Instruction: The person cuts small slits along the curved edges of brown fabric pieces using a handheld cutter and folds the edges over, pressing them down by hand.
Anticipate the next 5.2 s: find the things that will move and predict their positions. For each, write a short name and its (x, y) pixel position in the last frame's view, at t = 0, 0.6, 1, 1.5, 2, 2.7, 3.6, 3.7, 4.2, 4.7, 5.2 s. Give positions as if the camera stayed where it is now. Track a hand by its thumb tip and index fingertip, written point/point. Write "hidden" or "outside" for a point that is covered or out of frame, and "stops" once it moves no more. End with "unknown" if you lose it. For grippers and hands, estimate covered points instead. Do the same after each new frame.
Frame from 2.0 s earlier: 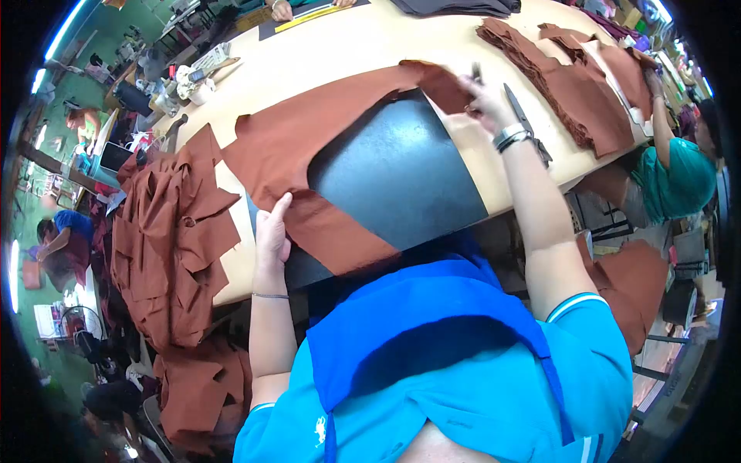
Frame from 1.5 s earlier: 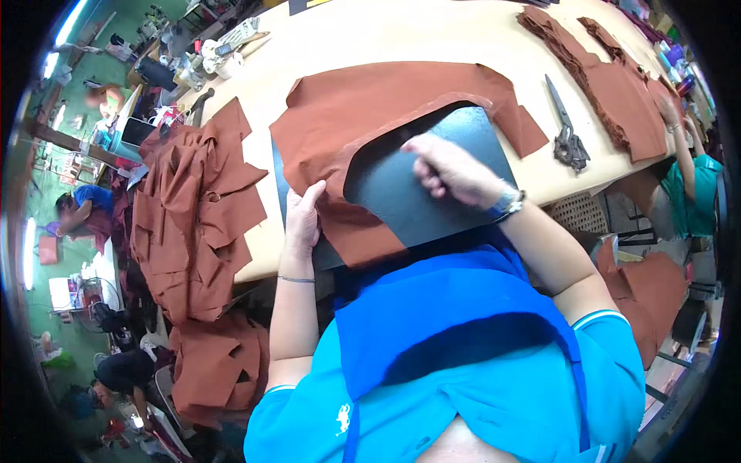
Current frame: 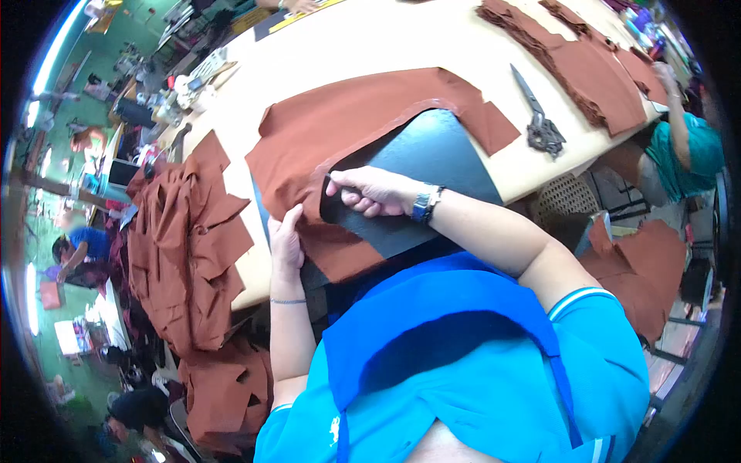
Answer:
brown U-shaped fabric piece: (324, 127) (335, 117) (310, 154) (296, 157) (294, 158) (292, 158) (316, 145) (310, 150) (311, 154) (365, 224) (359, 214)
small black thread snips: (337, 179) (495, 102) (511, 75) (408, 151) (400, 143) (393, 144) (511, 112) (511, 109) (513, 101) stops
left hand: (299, 205)/(291, 184) (327, 162)/(311, 136) (296, 219)/(276, 197) (366, 149)/(363, 149) (360, 144)/(356, 143) (360, 144)/(358, 145) (320, 196)/(319, 163) (317, 201)/(305, 160) (314, 185)/(284, 155) (401, 181)/(381, 156) (403, 172)/(387, 158)
right hand: (333, 174)/(332, 194) (479, 105)/(481, 100) (493, 74)/(497, 71) (407, 134)/(395, 152) (398, 127)/(386, 144) (391, 130)/(381, 146) (496, 88)/(502, 86) (488, 80)/(497, 65) (422, 146)/(413, 118) (467, 60)/(462, 27) (407, 150)/(396, 145)

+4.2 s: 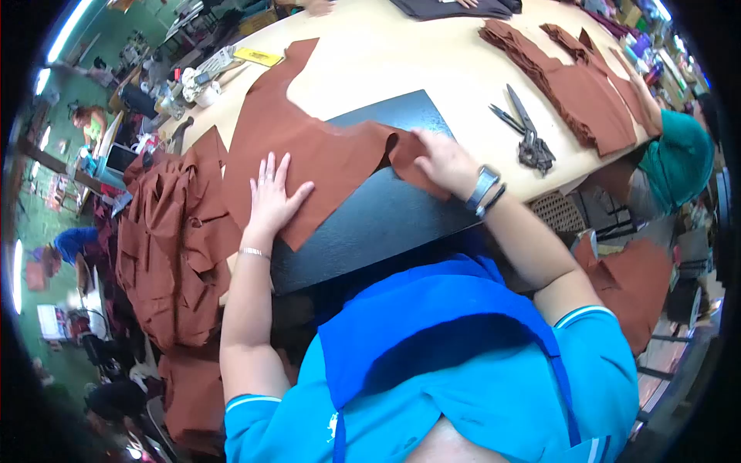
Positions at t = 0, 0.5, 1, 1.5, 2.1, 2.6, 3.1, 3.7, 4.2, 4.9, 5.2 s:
brown U-shaped fabric piece: (313, 156) (360, 226) (355, 217) (355, 214) (333, 217) (329, 216) (332, 218) (393, 186) (397, 202) (393, 201) (387, 213)
left hand: (312, 187)/(285, 156) (397, 188)/(379, 163) (400, 179)/(385, 165) (361, 173)/(371, 171) (337, 166)/(345, 163) (331, 162)/(340, 159) (313, 152)/(310, 140) (391, 231)/(370, 183) (364, 164)/(363, 153) (356, 173)/(359, 165) (345, 186)/(346, 179)
right hand: (419, 156)/(413, 130) (468, 78)/(466, 47) (404, 159)/(394, 154) (413, 168)/(403, 165) (393, 183)/(379, 168) (375, 173)/(357, 161) (409, 189)/(407, 176) (412, 125)/(406, 107) (396, 142)/(385, 132) (390, 150)/(398, 114) (366, 195)/(361, 163)

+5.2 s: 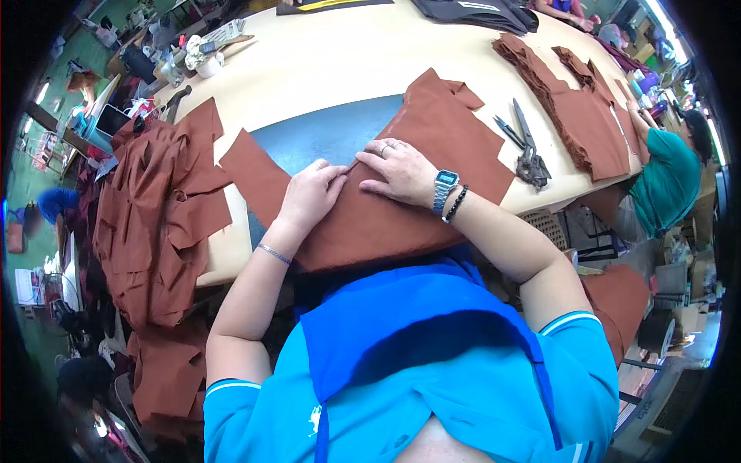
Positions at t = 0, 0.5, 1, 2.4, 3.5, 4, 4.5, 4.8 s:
brown U-shaped fabric piece: (382, 208) (373, 221) (372, 236) (362, 217) (164, 386) (184, 368) hidden hidden
brown U-shaped fabric piece: hidden hidden hidden hidden hidden hidden (141, 163) (319, 164)
left hand: (342, 176)/(344, 169) (324, 189)/(325, 182) (309, 194)/(318, 190) (311, 241)/(300, 233) (161, 357)/(159, 372) (133, 326)/(137, 336) (145, 154)/(146, 153) (339, 204)/(317, 164)
right hand: (363, 187)/(362, 154) (351, 211)/(346, 172) (338, 222)/(332, 184) (347, 219)/(343, 173) (366, 169)/(362, 147) (365, 168)/(362, 148) (364, 165)/(363, 145) (414, 117)/(400, 105)

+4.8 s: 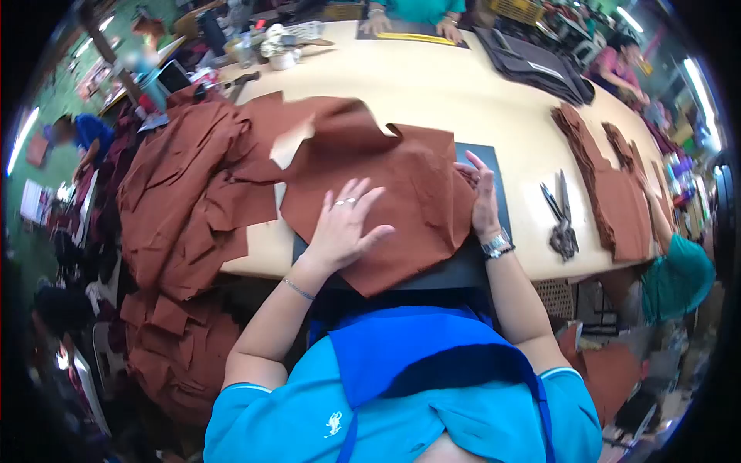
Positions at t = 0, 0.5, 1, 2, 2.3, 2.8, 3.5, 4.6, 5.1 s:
small black thread snips: (552, 203) (552, 203) (552, 203) (552, 203) (552, 203) (521, 202) (449, 203) (416, 210) (418, 207)
brown U-shaped fabric piece: (382, 191) (404, 201) (430, 197) (421, 180) (389, 180) (386, 166) (394, 162) (388, 161) (388, 163)
left hand: (394, 234)/(382, 191) (366, 212)/(365, 173) (406, 204)/(392, 167) (422, 259)/(404, 203) (324, 177)/(342, 168) (353, 177)/(360, 169) (382, 211)/(381, 189) (376, 201)/(379, 191) (377, 201)/(378, 189)
right hand: (478, 170)/(466, 154) (487, 208)/(492, 183) (475, 215)/(485, 184) (412, 224)/(410, 180) (407, 201)/(419, 151) (530, 184)/(536, 173) (451, 191)/(437, 193) (412, 194)/(398, 215) (415, 192)/(402, 210)

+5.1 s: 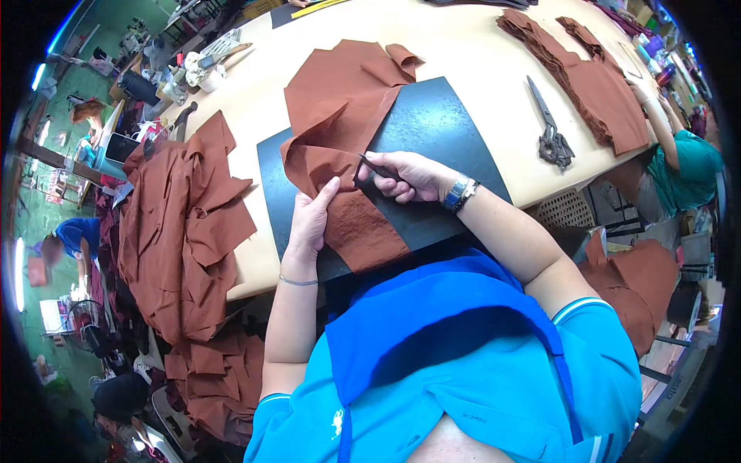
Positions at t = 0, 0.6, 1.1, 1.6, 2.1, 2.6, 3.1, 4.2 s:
small black thread snips: (379, 169) (378, 169) (393, 155) (405, 66) (515, 100) (442, 139) (437, 136) (433, 137)
brown U-shaped fabric piece: (332, 137) (330, 135) (330, 132) (329, 137) (348, 133) (359, 119) stops
left hand: (335, 179)/(335, 166) (334, 178)/(332, 164) (330, 212)/(323, 193) (333, 208)/(315, 170) (321, 187)/(299, 168) (388, 148)/(386, 145) stops
right hand: (370, 154)/(364, 178) (372, 157)/(367, 182) (388, 147)/(389, 167) (395, 82)/(406, 63) (499, 94)/(508, 98) (439, 124)/(427, 142) (433, 118)/(422, 134) (428, 121)/(419, 137)

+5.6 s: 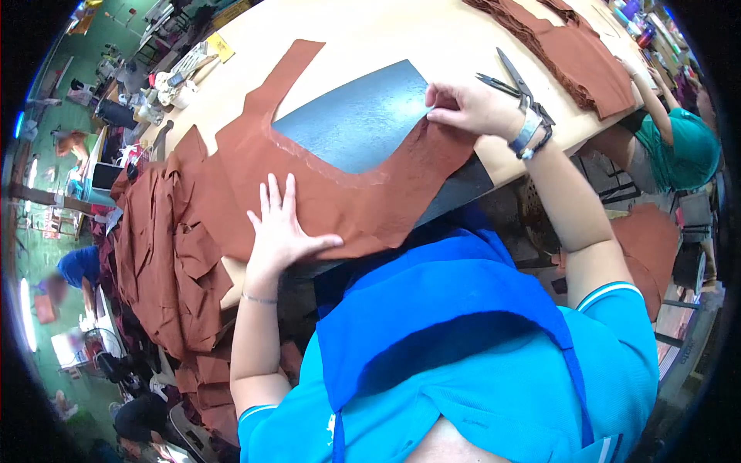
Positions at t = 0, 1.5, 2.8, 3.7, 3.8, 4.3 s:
brown U-shaped fabric piece: (318, 208) (355, 186) (333, 193) (388, 173) (390, 177) (382, 189)
left hand: (337, 243)/(289, 175) (364, 148)/(372, 144) (327, 143)/(342, 137) (389, 201)/(364, 163) (393, 205)/(369, 168) (352, 162)/(352, 154)
right hand: (433, 115)/(432, 106) (414, 147)/(402, 140) (379, 151)/(362, 140) (393, 112)/(388, 96) (389, 126)/(380, 110) (389, 133)/(381, 122)

